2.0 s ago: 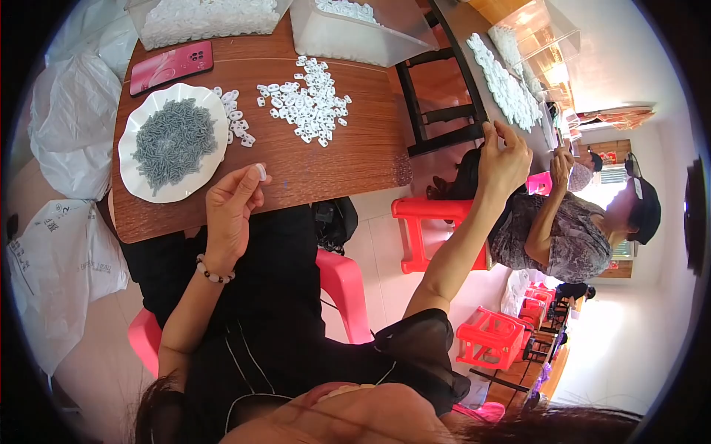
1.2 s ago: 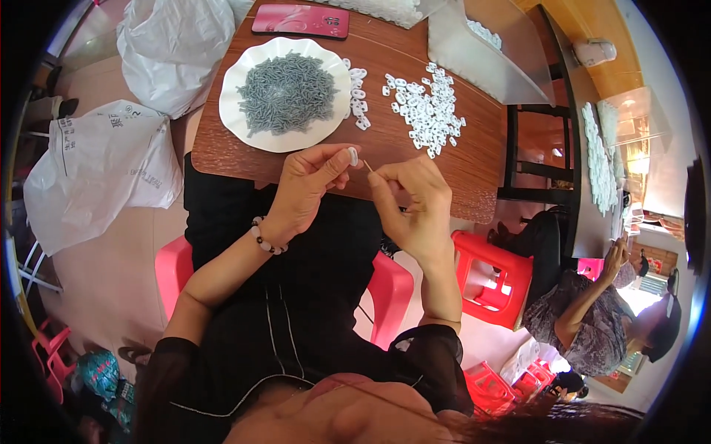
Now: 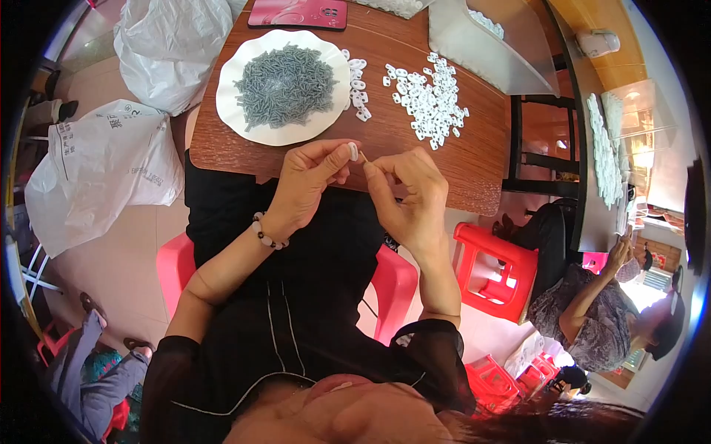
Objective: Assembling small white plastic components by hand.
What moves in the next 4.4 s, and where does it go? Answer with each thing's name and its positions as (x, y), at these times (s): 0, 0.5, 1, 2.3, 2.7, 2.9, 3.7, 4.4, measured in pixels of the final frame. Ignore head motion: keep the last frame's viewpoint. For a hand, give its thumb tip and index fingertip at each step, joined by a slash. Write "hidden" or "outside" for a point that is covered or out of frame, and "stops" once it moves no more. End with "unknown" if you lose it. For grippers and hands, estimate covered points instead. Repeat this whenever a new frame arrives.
white oval plastic shell: (353, 151) (352, 154) (345, 146) (329, 145) (324, 145) (325, 148) (328, 155) (334, 163)
thin wooden toothpick: (364, 158) (356, 165) hidden (334, 144) (329, 146) (330, 149) (334, 159) (339, 153)
left hand: (346, 150)/(358, 144) (345, 153)/(356, 145) (335, 146)/(351, 144) (316, 140)/(334, 140) (312, 140)/(330, 142) (312, 141)/(329, 145) (319, 149)/(335, 152) (329, 158)/(343, 165)
right hand: (374, 170)/(380, 174) (363, 173)/(370, 177) (353, 160)/(357, 161) (370, 150)/(357, 139) (359, 151)/(357, 138) (353, 152)/(351, 140) (355, 150)/(349, 146) (344, 148)/(348, 146)

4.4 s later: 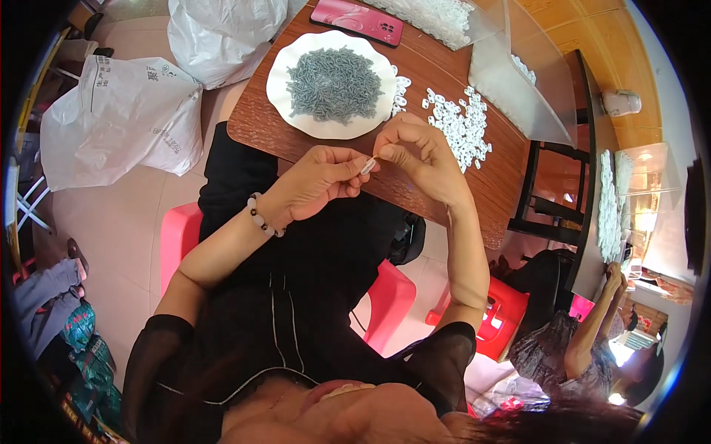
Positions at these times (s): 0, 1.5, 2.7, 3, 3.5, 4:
white oval plastic shell: (368, 165) (367, 163) (371, 159) (384, 161) (378, 155) (390, 158)
left hand: (365, 159)/(374, 169) (365, 157)/(372, 168) (370, 155)/(379, 160) (380, 157)/(388, 162) (370, 151)/(380, 153) (385, 155)/(390, 156)
right hand: (381, 153)/(385, 152) (389, 162)/(388, 159) (595, 257)/(595, 255) (607, 254)/(611, 246) (382, 173)/(391, 158) (402, 169)/(404, 167)

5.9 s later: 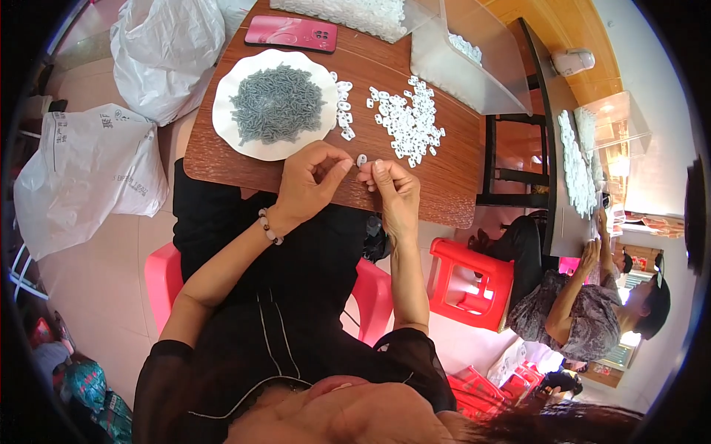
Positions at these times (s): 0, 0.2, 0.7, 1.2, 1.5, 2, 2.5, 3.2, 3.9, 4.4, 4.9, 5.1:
small white two-hole plastic plate: hidden hidden hidden (396, 142) (347, 132) stops
small white two-hole plastic plate: hidden hidden hidden hidden hidden (376, 120) (384, 157) (370, 163) (363, 170) stops
right hand: (379, 162)/(363, 168) (392, 232)/(363, 241) (418, 344)/(404, 383) (401, 138)/(401, 134) (354, 135)/(361, 128) (375, 124)/(376, 122) (386, 157)/(384, 149) (375, 166)/(373, 164) (369, 172)/(367, 175) (368, 174)/(367, 176) stops

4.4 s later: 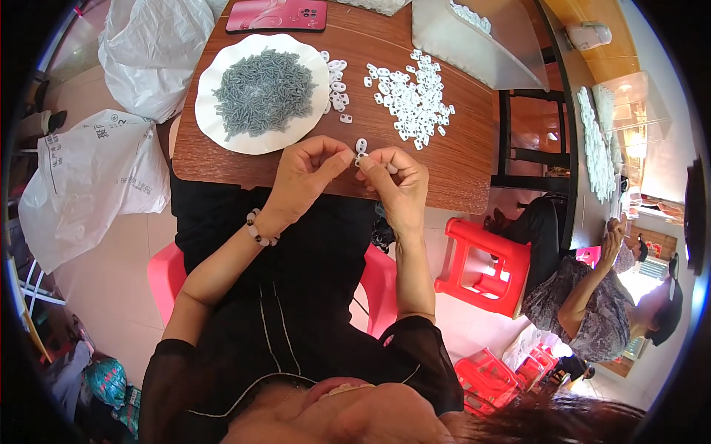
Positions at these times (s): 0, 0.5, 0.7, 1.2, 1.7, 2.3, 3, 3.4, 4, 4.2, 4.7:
white oval plastic shell: (361, 145) (361, 145) (361, 145) (361, 145) (361, 145) (361, 145) (361, 145) (361, 145) (367, 162) (363, 163) (352, 165)
small white two-hole plastic plate: (360, 160) (358, 159) (357, 160) (356, 160) (359, 161) (355, 161) (360, 160) (416, 157) (413, 161) (414, 160) (407, 157)
left hand: (348, 156)/(350, 156) (347, 159)/(349, 160) (347, 159)/(349, 159) (345, 158)/(348, 159) (343, 153)/(346, 158) (344, 153)/(345, 161) (332, 148)/(345, 150) (360, 155)/(357, 145) (367, 165)/(366, 157) (362, 176)/(369, 166) (355, 186)/(367, 172)
right hand: (367, 162)/(366, 164) (362, 161)/(362, 164) (362, 162)/(361, 165) (362, 161)/(359, 164) (364, 161)/(362, 165) (359, 164)/(356, 167) (366, 161)/(363, 163) (419, 159)/(415, 160) (419, 161)/(417, 165) (418, 159)/(416, 168) (414, 157)/(410, 167)

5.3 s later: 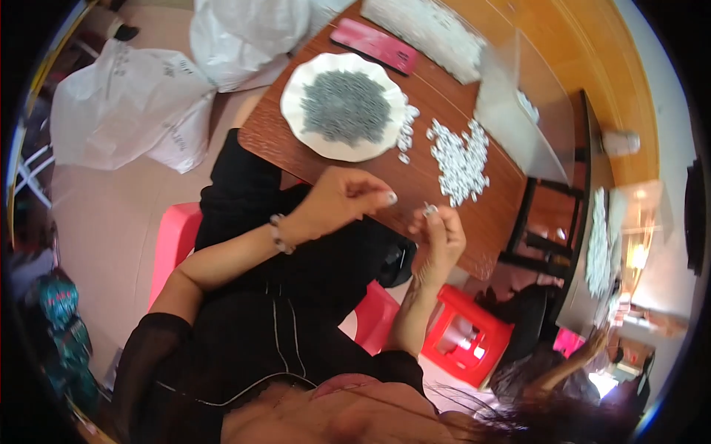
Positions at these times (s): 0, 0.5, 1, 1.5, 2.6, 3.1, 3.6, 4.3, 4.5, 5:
white oval plastic shell: (391, 198) (387, 197) (390, 198) (390, 197) (388, 199) (388, 201) (389, 204) (393, 210) (394, 212) (397, 215)
small white two-hole plastic plate: (430, 210) (398, 213) (399, 211) (399, 212) (395, 210) (394, 212) (393, 209) (394, 215) (397, 219) (399, 223)
right hand: (435, 214)/(431, 212) (402, 214)/(401, 215) (401, 213)/(401, 215) (403, 214)/(402, 215) (398, 212)/(398, 214) (397, 214)/(397, 217) (394, 215)/(397, 207) (392, 224)/(391, 195) (398, 225)/(389, 194) (404, 236)/(386, 200)

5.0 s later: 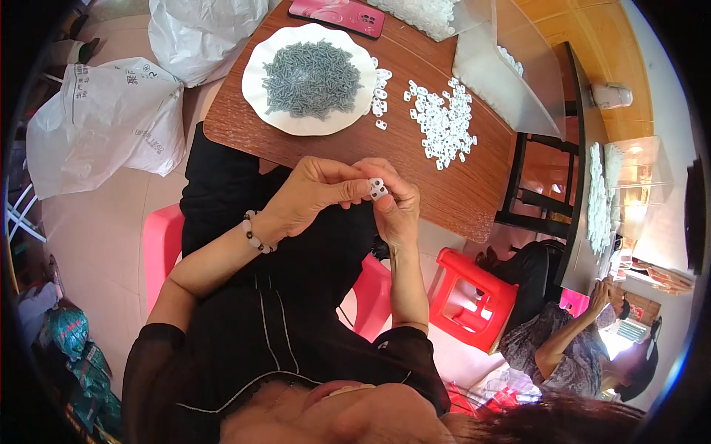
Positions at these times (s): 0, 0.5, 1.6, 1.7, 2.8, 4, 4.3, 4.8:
white oval plastic shell: (375, 184) (378, 189) (381, 192) (381, 192) (372, 173) (369, 179) (364, 172) (342, 149)
small white two-hole plastic plate: (379, 192) (380, 195) (383, 196) (382, 195) (373, 176) (372, 180) (367, 174) (343, 153)
left hand: (366, 186)/(372, 188) (371, 188)/(374, 192) (373, 191)/(378, 195) (372, 192)/(378, 195) (358, 171)/(366, 181) (359, 178)/(366, 184) (354, 172)/(358, 184) (325, 149)/(340, 147)
right hand: (386, 206)/(363, 169) (388, 207)/(359, 169) (389, 208)/(362, 179) (389, 208)/(361, 180) (385, 181)/(352, 165) (385, 185)/(357, 163) (387, 183)/(356, 148) (351, 163)/(348, 133)

